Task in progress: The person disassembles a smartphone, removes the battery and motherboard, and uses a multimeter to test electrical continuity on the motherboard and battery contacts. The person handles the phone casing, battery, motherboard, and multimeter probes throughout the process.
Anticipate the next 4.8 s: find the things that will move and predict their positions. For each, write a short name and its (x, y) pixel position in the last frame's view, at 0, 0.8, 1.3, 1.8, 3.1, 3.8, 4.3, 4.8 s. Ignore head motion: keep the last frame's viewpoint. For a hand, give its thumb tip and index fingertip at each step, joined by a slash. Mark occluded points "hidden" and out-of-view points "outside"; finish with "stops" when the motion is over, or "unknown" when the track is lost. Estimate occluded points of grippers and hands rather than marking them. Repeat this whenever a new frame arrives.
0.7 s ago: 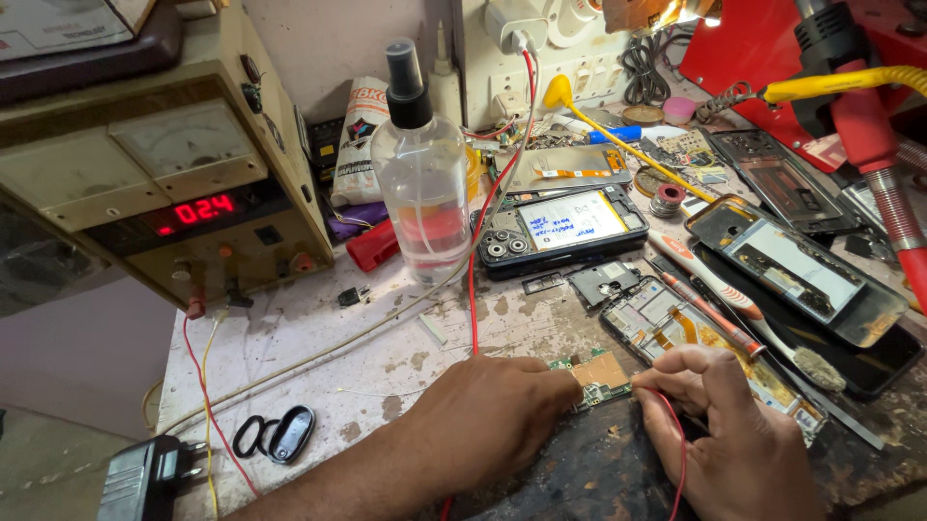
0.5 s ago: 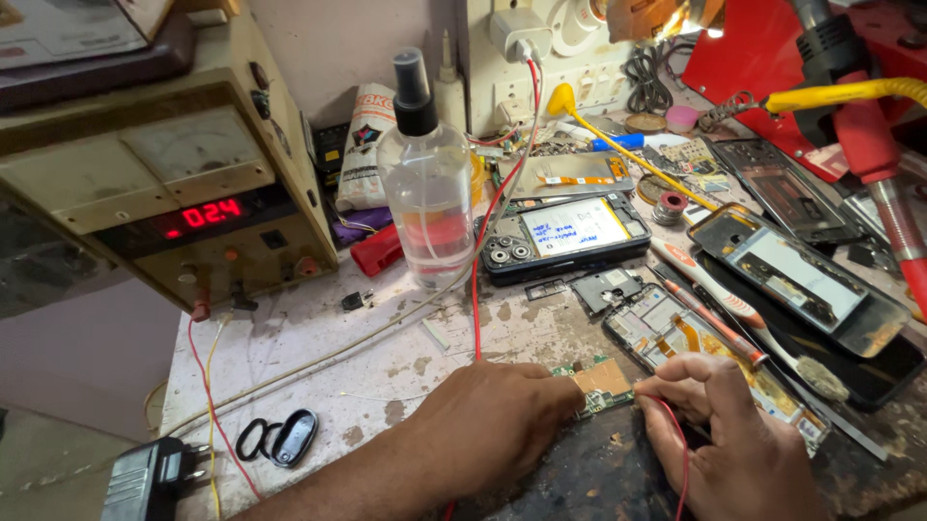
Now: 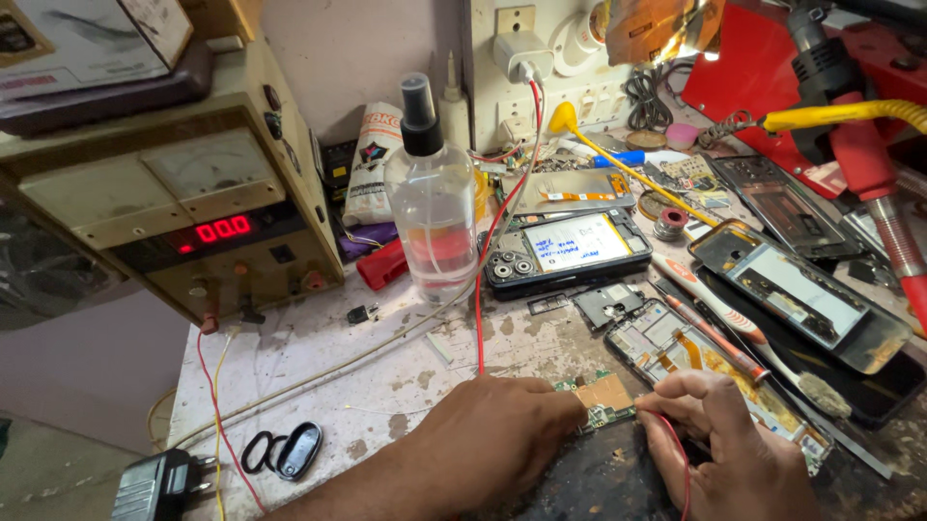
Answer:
right hand: (645, 418)/(674, 393) (644, 411)/(674, 383) (646, 415)/(668, 384) (648, 416)/(688, 391) (643, 415)/(669, 383) (650, 406)/(667, 381) (656, 398)/(667, 380) (652, 401)/(660, 379)

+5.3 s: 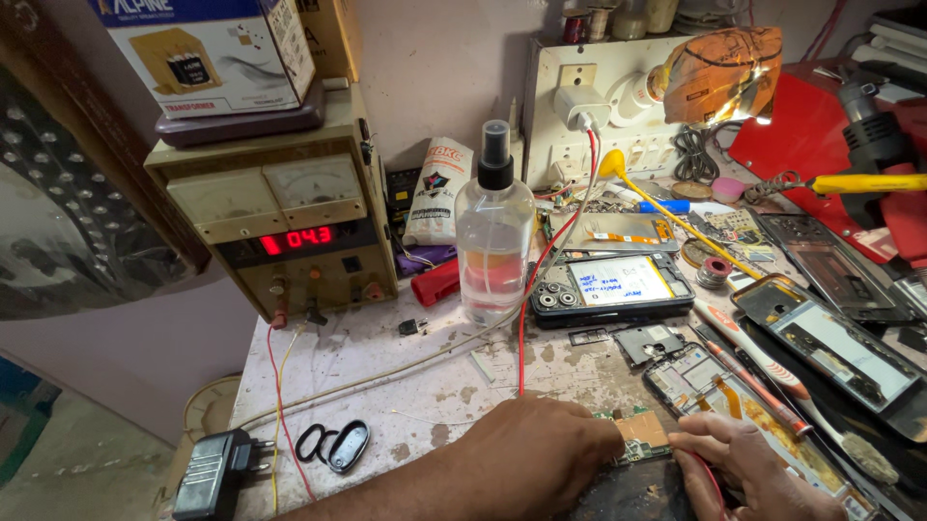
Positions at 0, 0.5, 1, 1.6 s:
red probe wire: (708, 476) (709, 479) (709, 480) (722, 502)
left hand: (598, 459)/(597, 464) (601, 459)/(599, 465) (597, 461)/(596, 465) (605, 419)/(604, 396)
right hand: (687, 442)/(692, 417) (690, 451)/(694, 420) (688, 444)/(695, 417) (684, 467)/(696, 450)

